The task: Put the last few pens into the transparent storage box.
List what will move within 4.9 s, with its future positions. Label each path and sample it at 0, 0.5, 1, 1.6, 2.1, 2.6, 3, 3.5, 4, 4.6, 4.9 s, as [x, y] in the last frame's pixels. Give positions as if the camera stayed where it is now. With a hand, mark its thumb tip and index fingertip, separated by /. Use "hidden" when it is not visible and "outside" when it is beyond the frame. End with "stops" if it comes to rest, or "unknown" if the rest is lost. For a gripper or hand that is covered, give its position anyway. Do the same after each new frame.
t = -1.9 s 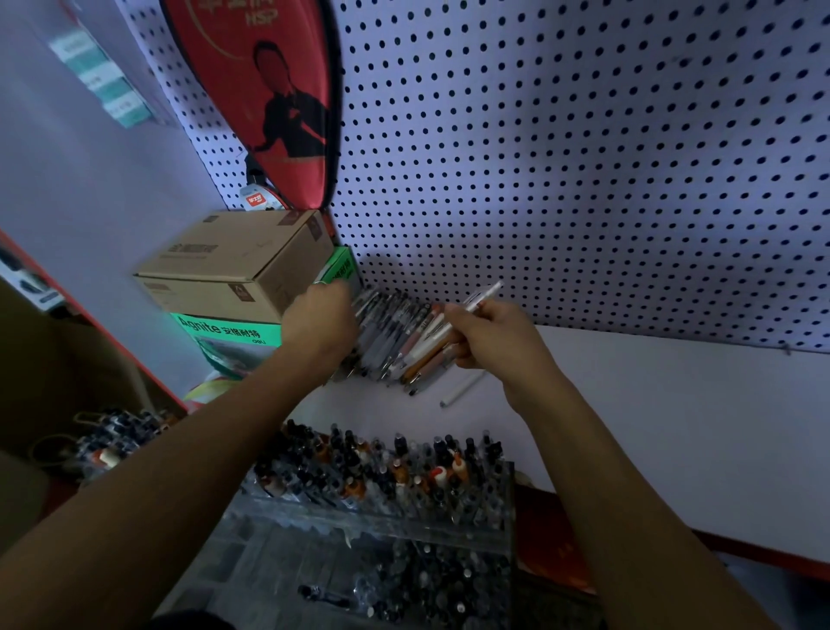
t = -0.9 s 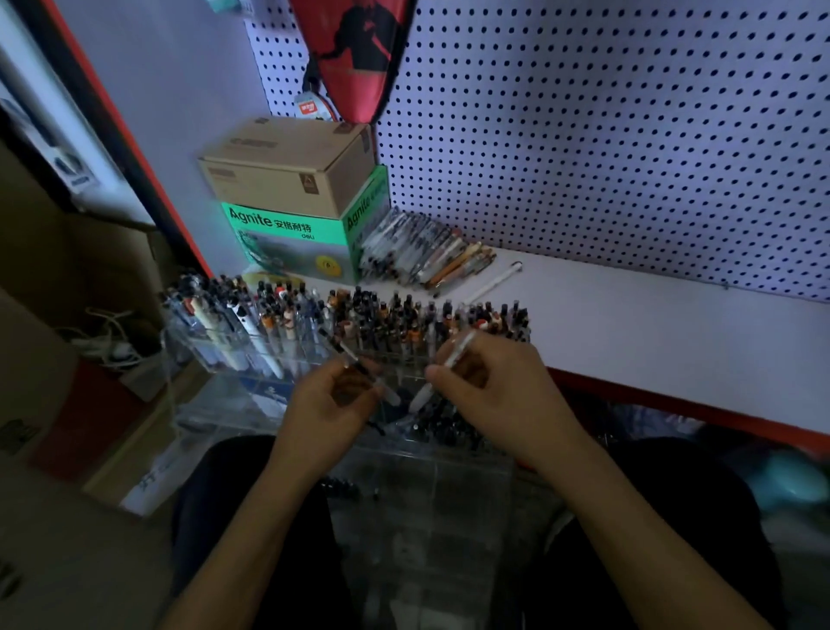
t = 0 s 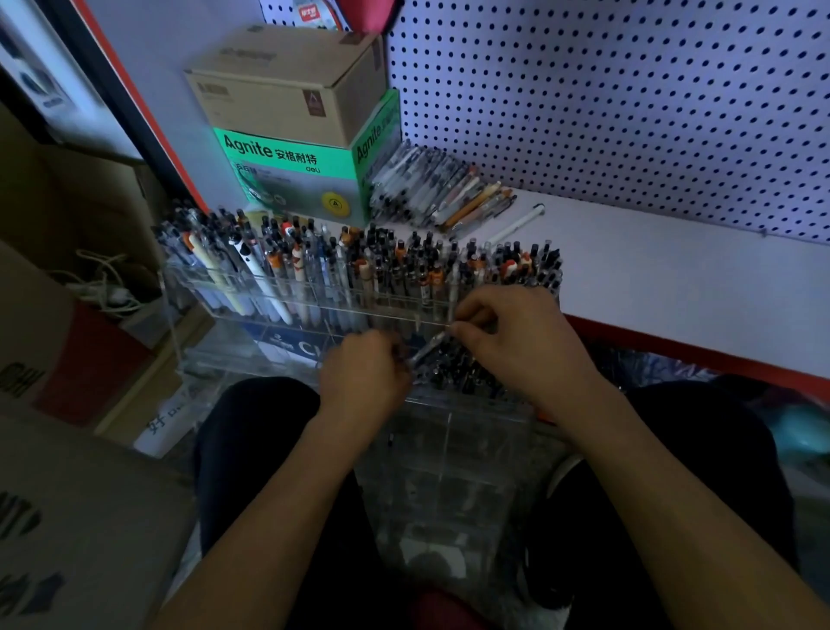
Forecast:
clear pen with black top: hidden hidden hidden hidden [430, 104] [506, 160] [478, 247] [448, 309] [418, 348] [417, 355] [412, 366]
clear pen with black top: hidden hidden hidden hidden [426, 102] [496, 161] [463, 250] [386, 333] [367, 329] [354, 315] [350, 320]
left hand: [403, 354]/[405, 348] [404, 314]/[411, 289] [411, 171]/[418, 162] [386, 181]/[392, 172] [392, 137]/[389, 154] [454, 230]/[467, 238] [455, 291]/[454, 276] [393, 332]/[384, 325] [379, 326]/[374, 322] [361, 307]/[358, 305] [359, 316]/[354, 320]
right hand: [451, 321]/[451, 315] [494, 282]/[490, 281] [499, 171]/[500, 177] [496, 187]/[497, 190] [496, 181]/[494, 192] [521, 131]/[504, 128] [466, 251]/[460, 256] [448, 279]/[438, 284] [427, 321]/[422, 316] [425, 336]/[426, 325] [413, 351]/[422, 354]

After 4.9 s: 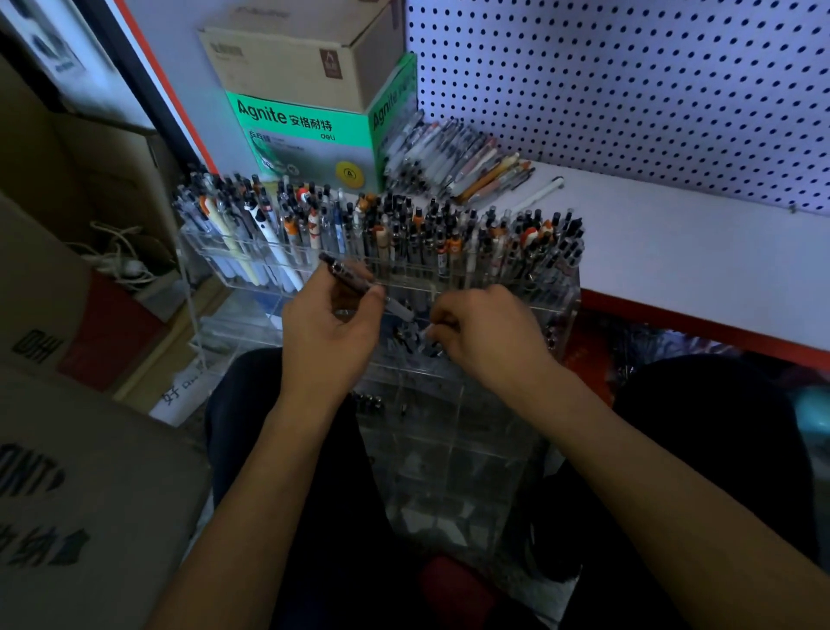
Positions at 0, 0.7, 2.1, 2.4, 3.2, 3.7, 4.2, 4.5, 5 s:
clear pen with black top: [427, 336] [442, 320] hidden hidden hidden hidden hidden hidden hidden
clear pen with black top: [367, 287] [407, 322] hidden hidden hidden hidden hidden hidden hidden
bunch of black-topped pens: [438, 348] [438, 348] [449, 335] [450, 335] [465, 345] stops
left hand: [376, 283]/[370, 287] [418, 335]/[405, 341] [431, 356]/[434, 325] [421, 339]/[429, 316] [410, 340]/[417, 296] [397, 314]/[419, 288] [457, 172]/[480, 157] [503, 159]/[513, 160] [509, 192]/[511, 181]
right hand: [428, 322]/[437, 324] [476, 310]/[473, 286] [479, 343]/[478, 312] [479, 350]/[466, 306] [481, 335]/[478, 299] [483, 320]/[481, 287] [536, 160]/[537, 142] [568, 146]/[566, 137] [570, 193]/[568, 181]

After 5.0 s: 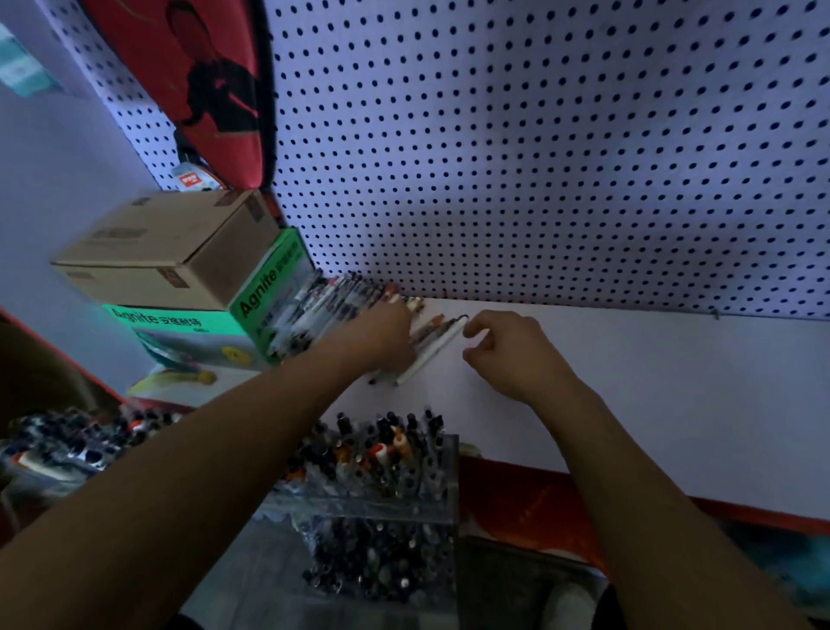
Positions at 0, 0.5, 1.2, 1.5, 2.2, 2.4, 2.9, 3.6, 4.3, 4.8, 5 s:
orange-capped pen: hidden [410, 330] [385, 309] [330, 368] [246, 555] [254, 550] [286, 555] [288, 558] [286, 567] stops
solid white pen: [431, 351] [431, 351] [466, 338] [422, 354] [305, 516] [303, 533] [308, 570] stops
left hand: [406, 346]/[397, 342] [405, 350]/[384, 350] [387, 315]/[394, 320] [333, 369]/[353, 354] [262, 573]/[268, 540] [266, 575]/[263, 560] [268, 560]/[280, 527] [284, 542]/[287, 532] [231, 530]/[236, 507] [293, 345]/[302, 342] [297, 332]/[312, 315]
right hand: [463, 345]/[462, 329] [437, 365]/[416, 347] [464, 332]/[469, 335] [419, 343]/[430, 344] [269, 554]/[288, 503] [266, 562]/[290, 544] [297, 560]/[294, 529] [302, 556]/[300, 533] [292, 528]/[282, 514] [349, 333]/[348, 328] [373, 338]/[375, 335]

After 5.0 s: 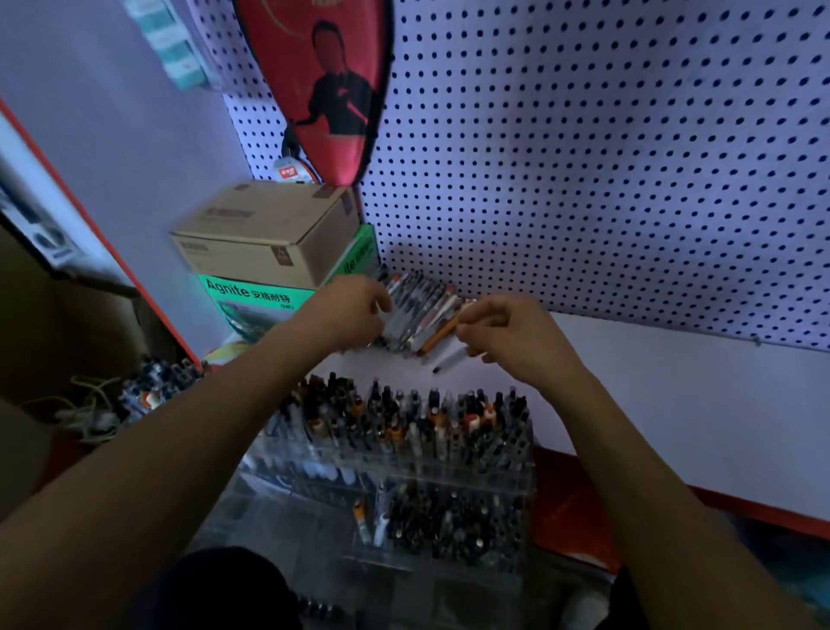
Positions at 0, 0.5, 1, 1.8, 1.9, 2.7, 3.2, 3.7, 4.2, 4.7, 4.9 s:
clear gel pen: hidden hidden hidden hidden hidden [413, 290] [421, 280] [470, 316] [424, 437] [373, 511] [361, 529]
clear gel pen: hidden hidden hidden hidden hidden [408, 294] [416, 283] [460, 321] [410, 443] [332, 502] [349, 500]
left hand: [379, 317]/[391, 304] [370, 323]/[383, 314] [385, 312]/[387, 309] [393, 311]/[386, 308] [396, 306]/[385, 301] [386, 317]/[380, 314] [418, 295]/[417, 303] [433, 373]/[438, 392] [411, 490]/[418, 469] [339, 506]/[337, 493] [352, 506]/[347, 497]
right hand: [458, 327]/[459, 324] [461, 323]/[465, 318] [459, 329]/[463, 325] [460, 328]/[464, 323] [461, 325]/[466, 321] [464, 329]/[468, 327] [470, 324]/[468, 328] [487, 299]/[476, 305] [414, 440]/[412, 441] [367, 489]/[369, 493] [364, 506]/[364, 500]

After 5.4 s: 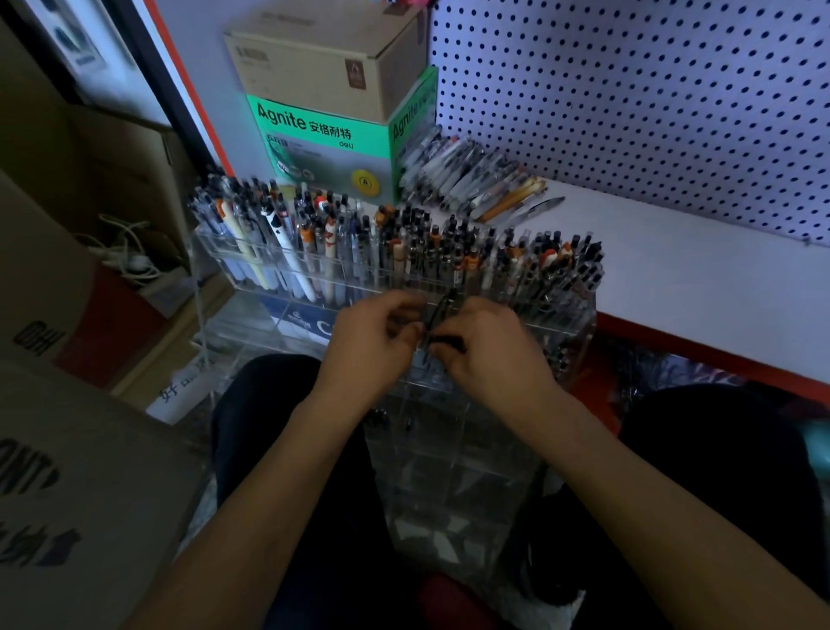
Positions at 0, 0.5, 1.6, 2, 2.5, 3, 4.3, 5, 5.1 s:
bunch of black-topped pens: [450, 351] [450, 351] [458, 349] [459, 347] [457, 346] [458, 344] [482, 355] stops
left hand: [417, 323]/[422, 299] [443, 314]/[436, 304] [403, 358]/[402, 368] [436, 355]/[421, 318] [425, 347]/[421, 308] [426, 362]/[425, 335] [421, 321]/[425, 300] [533, 184]/[535, 187] [530, 198]/[533, 203]
right hand: [428, 341]/[422, 332] [438, 341]/[435, 336] [462, 370]/[475, 322] [462, 368]/[483, 337] [475, 336]/[474, 311] [454, 360]/[475, 331] [495, 331]/[493, 310] [620, 176]/[622, 170] [611, 204]/[616, 199]

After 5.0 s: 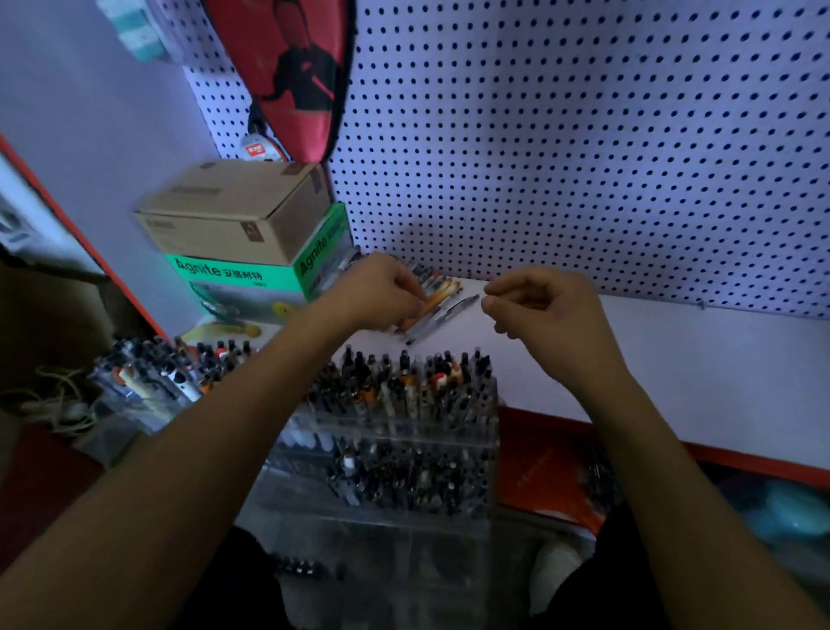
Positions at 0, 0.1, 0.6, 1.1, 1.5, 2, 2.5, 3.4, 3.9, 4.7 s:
grey clear pen: [444, 318] [444, 318] [467, 318] [470, 318] [480, 275] [481, 301] [358, 451] [333, 464] stops
clear gel pen: [434, 316] [434, 316] [464, 311] [469, 327] [483, 281] [493, 317] [416, 450] [395, 488] [393, 488] [375, 477]
left hand: [424, 305]/[428, 306] [431, 312]/[436, 315] [450, 324]/[439, 312] [450, 330]/[448, 321] [474, 287]/[462, 293] [481, 329]/[475, 332] [363, 456]/[368, 431] [339, 472]/[335, 465] [340, 475]/[327, 477] [346, 465]/[341, 458]
right hand: [484, 299]/[485, 293] [491, 318]/[495, 313] [531, 321]/[523, 319] [552, 342]/[536, 336] [548, 308]/[544, 310] [516, 279]/[505, 287] [417, 412]/[426, 397] [384, 487]/[409, 492] [387, 475]/[390, 468] [376, 477]/[379, 469]

